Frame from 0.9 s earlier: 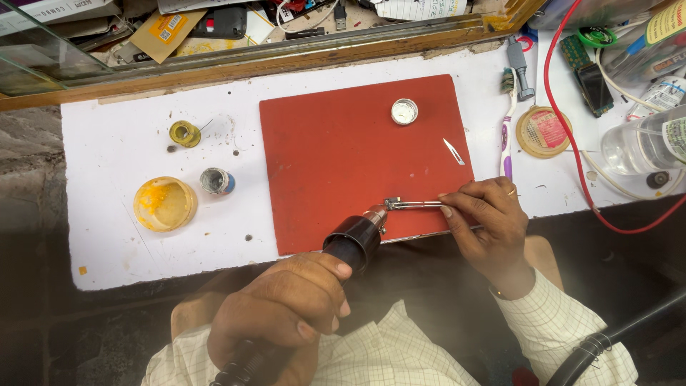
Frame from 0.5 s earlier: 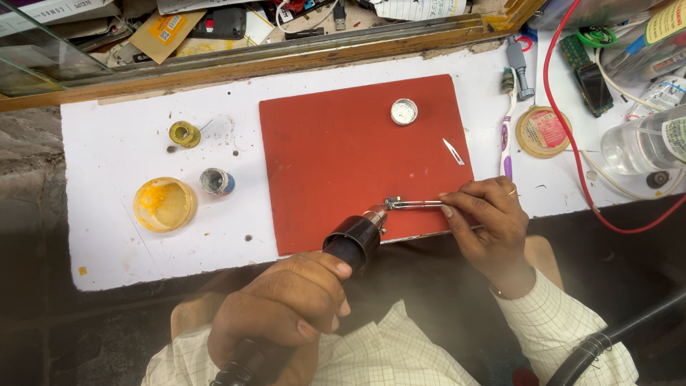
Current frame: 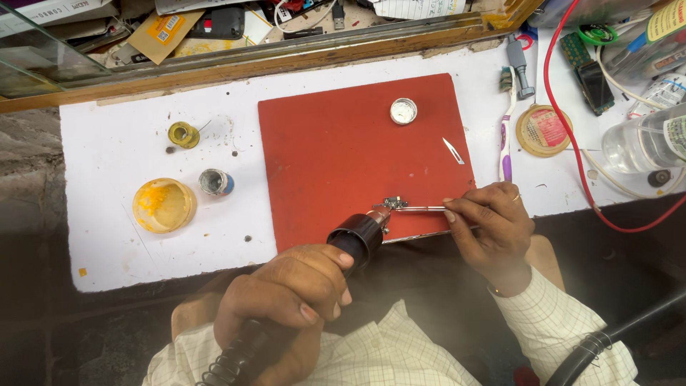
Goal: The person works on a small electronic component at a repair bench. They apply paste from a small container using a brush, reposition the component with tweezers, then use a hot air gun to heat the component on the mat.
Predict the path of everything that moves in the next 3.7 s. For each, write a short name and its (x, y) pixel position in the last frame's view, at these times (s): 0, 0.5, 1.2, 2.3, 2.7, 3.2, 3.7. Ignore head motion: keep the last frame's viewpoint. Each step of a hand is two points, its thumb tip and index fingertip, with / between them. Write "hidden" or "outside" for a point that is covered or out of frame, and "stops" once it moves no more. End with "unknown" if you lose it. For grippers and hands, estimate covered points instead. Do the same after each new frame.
left hand: (265, 370)/(300, 315) (254, 376)/(301, 312) (256, 374)/(302, 312) (260, 371)/(302, 312) (258, 375)/(301, 312) (246, 384)/(303, 308) (251, 377)/(303, 306)

